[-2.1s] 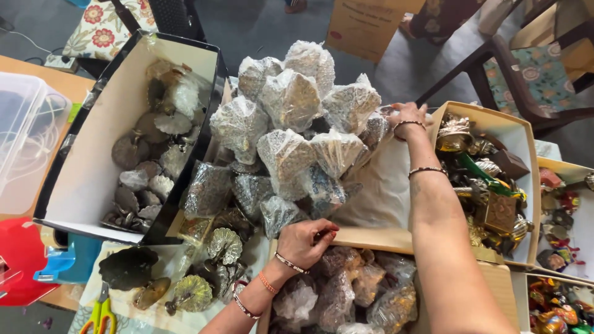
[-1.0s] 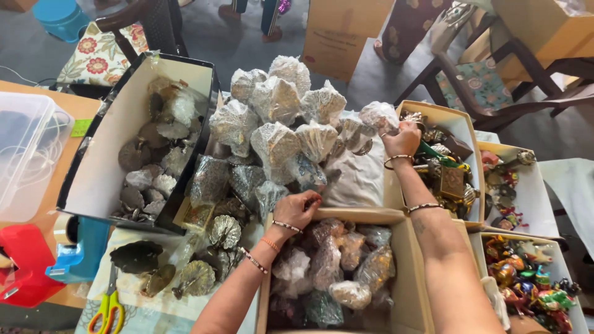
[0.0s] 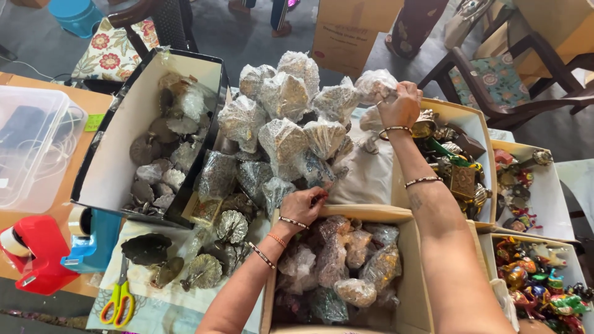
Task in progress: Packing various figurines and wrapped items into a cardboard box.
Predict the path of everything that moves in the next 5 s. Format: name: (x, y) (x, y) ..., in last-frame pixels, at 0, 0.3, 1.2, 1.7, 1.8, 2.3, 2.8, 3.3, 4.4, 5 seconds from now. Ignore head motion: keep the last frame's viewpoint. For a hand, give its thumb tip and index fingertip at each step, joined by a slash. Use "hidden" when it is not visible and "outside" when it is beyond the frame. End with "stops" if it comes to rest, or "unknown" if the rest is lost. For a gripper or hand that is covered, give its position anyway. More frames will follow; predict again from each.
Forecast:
plastic-wrapped orange-brown figurine: (376, 87) (375, 95) (399, 136) (347, 293) (326, 299) (297, 312) stops
left hand: (324, 199)/(324, 194) (323, 199)/(323, 195) (323, 198)/(323, 194) (321, 199)/(321, 194) (322, 199)/(321, 194) (323, 201)/(320, 193) (335, 153)/(331, 122) (263, 171)/(250, 153) (323, 194)/(322, 182) (322, 191)/(318, 192)
right hand: (378, 95)/(394, 88) (381, 103)/(397, 95) (414, 142)/(429, 133) (368, 291)/(371, 268) (345, 289)/(346, 276) (322, 298)/(320, 279) (330, 287)/(330, 276) (335, 279)/(336, 271) (329, 269)/(331, 264) (329, 271)/(332, 269)

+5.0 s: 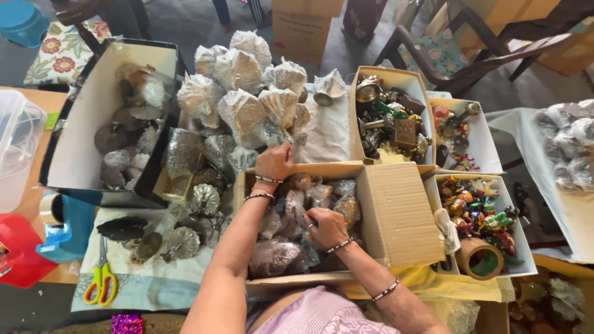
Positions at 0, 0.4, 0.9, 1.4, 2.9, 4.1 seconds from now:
bubble-wrapped golden figurine: hidden hidden hidden hidden (280, 124) (360, 224)
bubble-wrapped blue figurine: (277, 135) (277, 135) (277, 135) (278, 134) (298, 149) (298, 149)
left hand: (292, 148)/(288, 150) (288, 142)/(287, 141) (279, 138)/(276, 130) (285, 141)/(280, 130) (278, 135)/(266, 121) (280, 135)/(271, 124)
right hand: (305, 216)/(308, 215) (308, 221)/(309, 218) (300, 123)/(306, 109) (281, 118)/(290, 87) (292, 129)/(293, 123) (321, 153)/(322, 147)

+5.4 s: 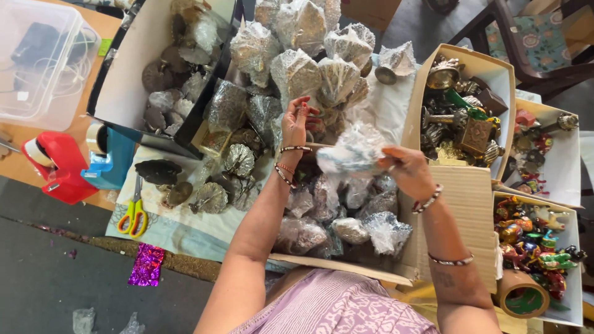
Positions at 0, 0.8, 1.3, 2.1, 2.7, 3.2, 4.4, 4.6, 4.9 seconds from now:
bubble-wrapped blue figurine: (353, 154) (321, 184) (317, 176) stops
bubble-wrapped silver fan-shaped ornament: (338, 80) (338, 80) (338, 80) (338, 80) (338, 80) (333, 85) (384, 88) (385, 101) (385, 86)
left hand: (304, 104)/(308, 98) (339, 133)/(334, 127) (315, 113)/(313, 100) (312, 107)/(298, 93) (315, 116)/(314, 101) (312, 114)/(305, 101) (316, 110)/(302, 102) (315, 109)/(302, 103) (311, 107)/(301, 102)
right hand: (383, 163)/(377, 152) (329, 181)/(321, 175) (354, 119)/(349, 118) (340, 126)/(343, 119) (327, 135)/(323, 126) (323, 133)/(322, 124) (383, 113)/(401, 79) (385, 123)/(403, 92) (356, 71)/(367, 45)

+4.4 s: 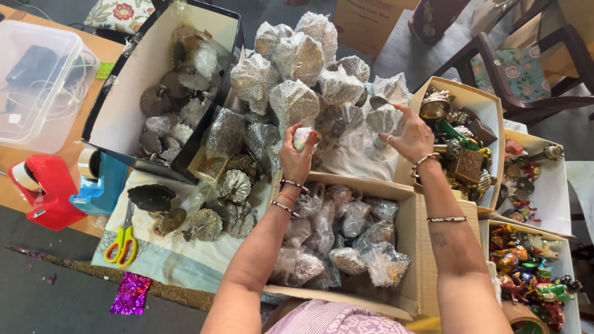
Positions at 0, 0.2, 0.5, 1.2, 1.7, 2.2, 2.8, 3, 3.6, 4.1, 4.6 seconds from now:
small white wrapped figurine: (303, 138) (303, 138) (302, 137) (302, 138) (299, 137) (295, 136) (298, 137) (298, 136) (292, 135) (289, 139) (287, 134)
wrapped white, pink and green figurine: hidden hidden hidden hidden hidden (313, 138) (313, 138) (313, 138) (313, 138) (313, 120) (306, 128)
bubble-wrapped silver fan-shaped ornament: (341, 86) (341, 86) (341, 86) (370, 97) (373, 159) stops
large bubble-wrapped silver conch ornament: (294, 103) (294, 103) (294, 103) (294, 103) (294, 103) (287, 95) (378, 59) (392, 69) (376, 98) stops
left hand: (315, 133)/(301, 125) (314, 132)/(302, 126) (311, 130)/(300, 125) (310, 131)/(300, 126) (297, 129)/(296, 127) (297, 129)/(294, 125) (297, 128)/(295, 124) (298, 128)/(295, 125) (287, 128)/(286, 122) (278, 131)/(285, 128) (297, 127)/(293, 118)
right hand: (380, 138)/(396, 105) (381, 146)/(398, 117) (354, 97)/(364, 72) (396, 100)/(398, 91) (392, 161)/(389, 149) (280, 113)/(288, 74) (374, 77)/(398, 42) (384, 80)/(411, 53) (351, 105)/(355, 97) (323, 129)/(330, 119) (325, 138)/(319, 120)

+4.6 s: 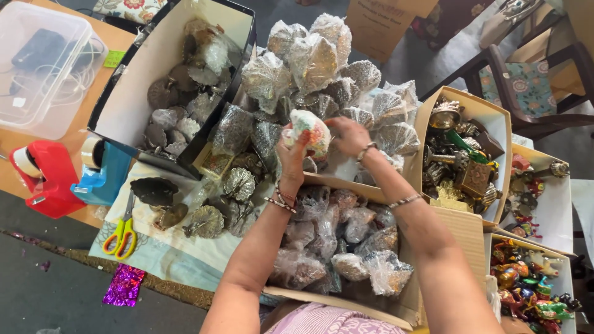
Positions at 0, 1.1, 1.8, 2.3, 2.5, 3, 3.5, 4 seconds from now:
small white wrapped figurine: (292, 136) (303, 141) (341, 215) (341, 224) hidden hidden hidden hidden
wrapped white, pink and green figurine: (312, 133) (323, 136) (348, 223) (347, 229) (340, 226) stops
bubble-wrapped multicoloured figurine: hidden (371, 138) (369, 220) stops
bubble-wrapped pink figurine: hidden hidden (310, 141) (310, 141) (310, 141) (301, 137) (321, 136) (322, 168)
left hand: (303, 131)/(299, 120) (320, 139)/(311, 125) (347, 241)/(342, 227) (356, 209)/(352, 185) (349, 206)/(346, 176) (349, 201)/(344, 180) (351, 193)/(341, 162) (333, 172)/(321, 156)
right hand: (330, 143)/(324, 124) (371, 148)/(388, 151) (372, 237)/(379, 218) (389, 195)/(399, 178) (350, 166)/(355, 151) (308, 148)/(299, 139) (323, 141)/(338, 141) (333, 144)/(335, 151)

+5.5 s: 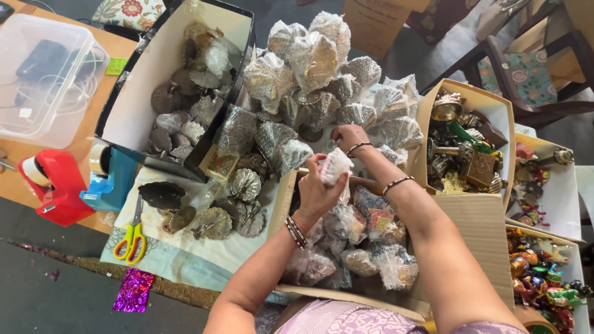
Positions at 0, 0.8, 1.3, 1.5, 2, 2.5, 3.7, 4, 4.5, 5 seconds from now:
bubble-wrapped multicoloured figurine: (379, 215) (372, 212) (371, 204) (383, 205) (373, 201) (372, 210) (379, 210) (381, 209) (374, 211) (375, 208)
bubble-wrapped pink figurine: (336, 171) (323, 189) (313, 183) (309, 193) (312, 186) (315, 189) (323, 189) (324, 189) (319, 205) (317, 197)
left hand: (348, 175)/(325, 155) (327, 186)/(313, 165) (328, 224)/(326, 193) (326, 227)/(323, 198) (324, 220)/(324, 197) (329, 226)/(331, 196) (333, 221)/(332, 198) (332, 223)/(333, 198) (332, 215)/(332, 199) (297, 147)/(295, 133)
right hand: (339, 140)/(334, 138) (385, 219)/(383, 212) (369, 215)/(370, 194) (388, 213)/(399, 193) (378, 207)/(379, 191) (380, 210)/(384, 197) (370, 227)/(390, 203) (370, 227)/(388, 202) (369, 229)/(386, 207) (370, 229)/(386, 207)

